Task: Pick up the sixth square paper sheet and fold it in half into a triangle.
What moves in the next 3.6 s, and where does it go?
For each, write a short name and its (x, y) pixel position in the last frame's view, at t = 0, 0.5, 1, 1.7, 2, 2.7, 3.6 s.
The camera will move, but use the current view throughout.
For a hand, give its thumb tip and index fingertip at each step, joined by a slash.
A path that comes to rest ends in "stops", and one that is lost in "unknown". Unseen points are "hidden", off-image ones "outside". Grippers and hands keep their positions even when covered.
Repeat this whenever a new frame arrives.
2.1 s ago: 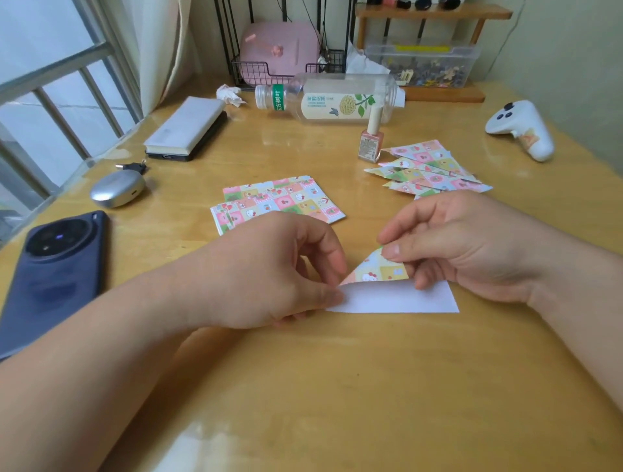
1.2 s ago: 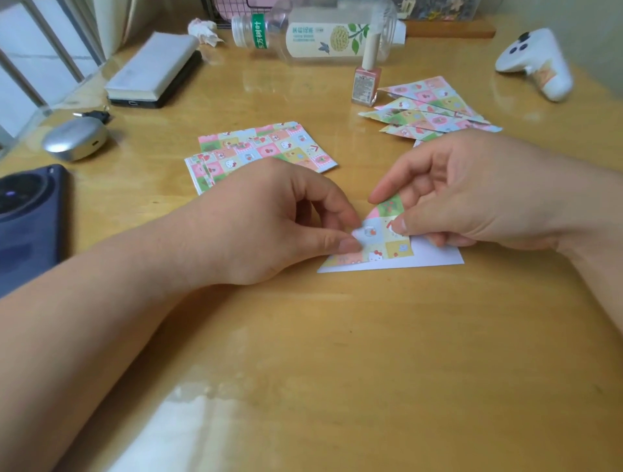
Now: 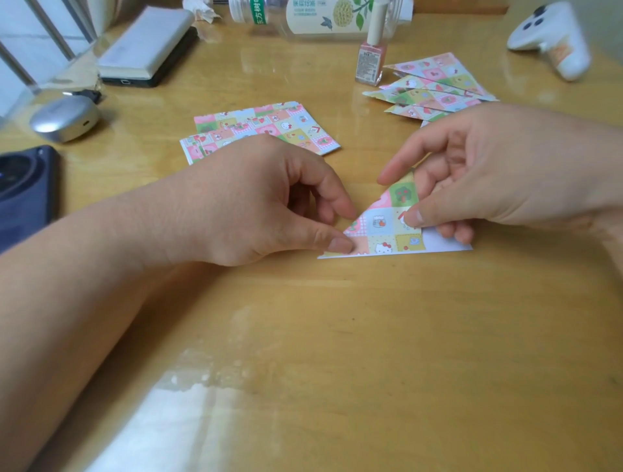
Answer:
left hand: (360, 251)/(357, 224) (360, 252)/(356, 224) (366, 259)/(355, 225) (364, 259)/(356, 224) (366, 250)/(377, 227) (378, 239)/(365, 228) (379, 235)/(365, 234)
right hand: (407, 222)/(382, 184) (406, 223)/(382, 185) (411, 226)/(385, 185) (413, 227)/(386, 183) (408, 227)/(383, 179) (412, 240)/(374, 158) (411, 240)/(370, 144)

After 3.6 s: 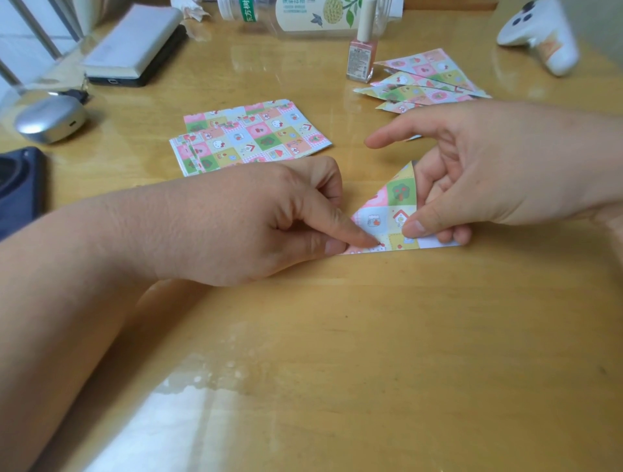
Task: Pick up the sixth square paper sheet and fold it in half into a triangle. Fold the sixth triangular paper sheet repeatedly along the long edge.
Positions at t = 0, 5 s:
left hand: (370, 231)/(357, 231) (405, 267)/(401, 181)

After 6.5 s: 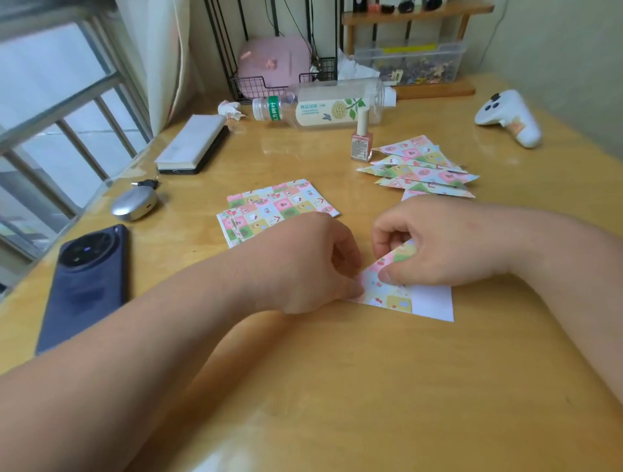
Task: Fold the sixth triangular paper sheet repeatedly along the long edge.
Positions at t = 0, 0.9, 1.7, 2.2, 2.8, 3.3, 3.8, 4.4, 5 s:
patterned origami paper sheet: (404, 287) (388, 285) (370, 275) (365, 279) (393, 255) (434, 251) (361, 240) (376, 298) (384, 304)
left hand: (366, 280)/(357, 265) (357, 253)/(358, 269) (349, 248)/(347, 264) (347, 252)/(351, 263) (333, 237)/(339, 249) (312, 219)/(309, 233) (344, 231)/(333, 218) (346, 275)/(328, 253) (348, 266)/(332, 272)
right hand: (375, 273)/(383, 262) (375, 251)/(373, 266) (360, 246)/(364, 250) (351, 250)/(358, 257) (385, 230)/(389, 228) (417, 232)/(426, 223) (387, 224)/(398, 227) (361, 245)/(365, 242) (358, 252)/(356, 254)

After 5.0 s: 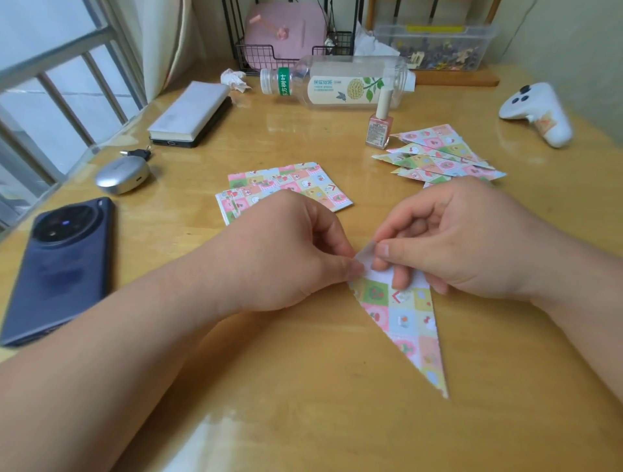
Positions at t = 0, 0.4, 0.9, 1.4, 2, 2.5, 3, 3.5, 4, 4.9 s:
patterned origami paper sheet: (403, 309) (418, 315) stops
left hand: (365, 264)/(347, 269) (370, 291)/(365, 281) (363, 289)/(358, 275) (361, 284)/(355, 275) (364, 286)/(353, 275) (364, 286)/(353, 275) (364, 286)/(354, 279) (365, 288)/(355, 282) (364, 288)/(363, 283) (351, 273)/(375, 267)
right hand: (376, 248)/(375, 251) (368, 267)/(373, 270) (360, 275)/(364, 263) (365, 282)/(363, 256) (364, 277)/(366, 270) (363, 277)/(368, 270) (364, 276)/(364, 270) (365, 278)/(367, 271) (366, 278)/(367, 265) (364, 276)/(365, 263)

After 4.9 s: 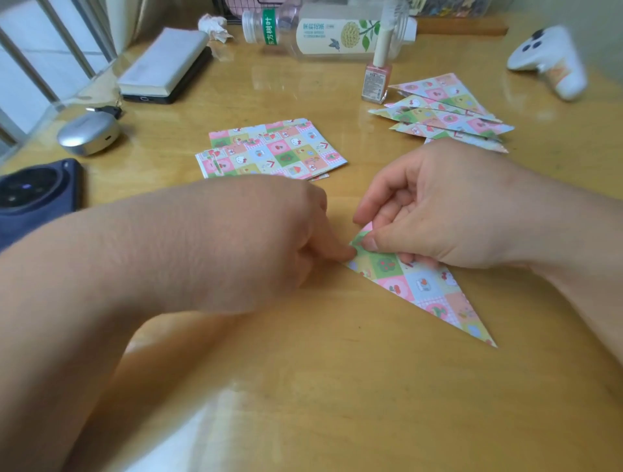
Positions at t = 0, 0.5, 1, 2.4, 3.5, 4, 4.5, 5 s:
patterned origami paper sheet: (415, 278) (420, 291) (414, 274) (379, 233) (396, 234) (446, 209) (428, 219) (412, 188)
left hand: (345, 235)/(372, 229) (311, 258)/(381, 243) (332, 252)/(391, 223) (392, 172)/(384, 187) (352, 178)/(357, 199) (318, 170)/(327, 184) (369, 183)/(370, 188) (360, 168)/(361, 162)
right hand: (360, 239)/(360, 224) (369, 240)/(335, 251) (413, 215)/(347, 231) (392, 171)/(388, 185) (365, 176)/(369, 194) (417, 161)/(421, 173) (399, 169)/(398, 178) (394, 166)/(361, 139)

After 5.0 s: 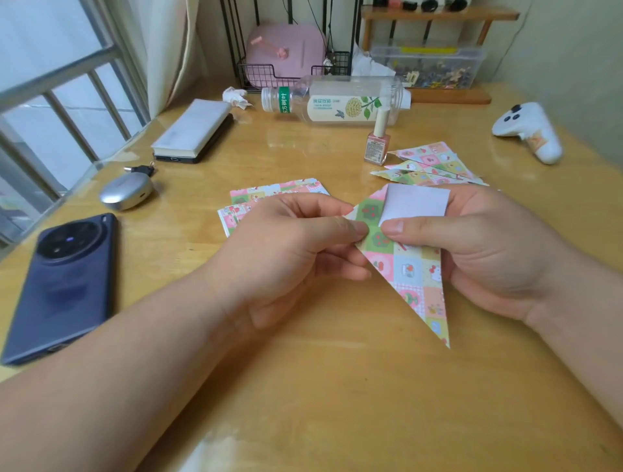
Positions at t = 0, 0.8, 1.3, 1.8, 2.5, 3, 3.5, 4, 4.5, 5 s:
patterned origami paper sheet: (409, 253) (409, 248) (414, 237) (401, 229) (403, 229) (399, 233) (401, 227) (412, 236) (407, 243) (381, 164)
left hand: (364, 234)/(365, 230) (364, 239)/(366, 232) (346, 228)/(370, 217) (359, 225)/(353, 210) (365, 238)/(361, 230) (370, 253)/(369, 235) (363, 247)/(368, 212) (356, 251)/(375, 205) (378, 274)/(363, 282) (372, 213)/(368, 230)
right hand: (393, 234)/(365, 209) (383, 244)/(354, 212) (417, 226)/(400, 224) (415, 210)/(384, 200) (388, 235)/(372, 193) (384, 243)/(367, 193) (386, 260)/(376, 174) (403, 264)/(377, 178) (392, 277)/(368, 178) (374, 213)/(369, 225)

